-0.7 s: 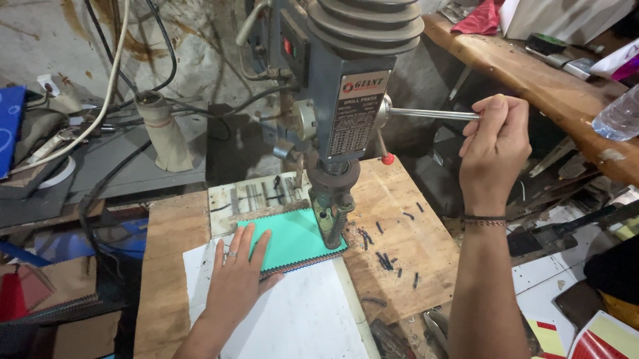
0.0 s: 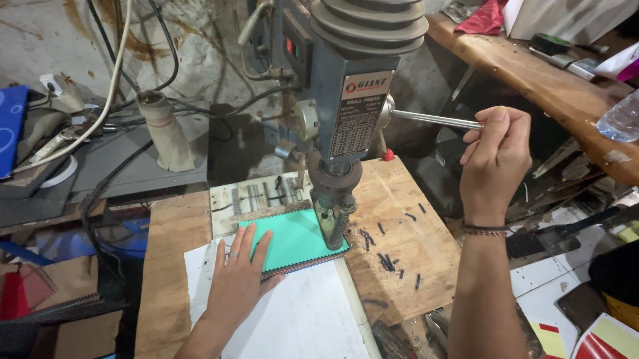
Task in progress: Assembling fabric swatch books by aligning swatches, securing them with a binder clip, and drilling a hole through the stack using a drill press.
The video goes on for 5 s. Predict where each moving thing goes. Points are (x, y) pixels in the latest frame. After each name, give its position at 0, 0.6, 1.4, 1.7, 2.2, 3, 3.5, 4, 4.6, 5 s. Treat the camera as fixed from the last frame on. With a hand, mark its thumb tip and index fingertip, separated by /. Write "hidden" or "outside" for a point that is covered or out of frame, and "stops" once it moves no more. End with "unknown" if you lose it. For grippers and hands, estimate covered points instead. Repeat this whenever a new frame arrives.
chrome drill press feed lever: (445, 121) (445, 124) (446, 126) (446, 126) (444, 129) (443, 132) (443, 132) (435, 131) (418, 130) (420, 134)
right hand: (504, 111)/(479, 121) (502, 117)/(478, 126) (502, 122)/(479, 129) (502, 123)/(481, 129) (500, 128)/(479, 134) (498, 135)/(477, 138) (497, 135)/(473, 140) (416, 161)/(495, 165) (419, 132)/(470, 156) (423, 135)/(463, 166)

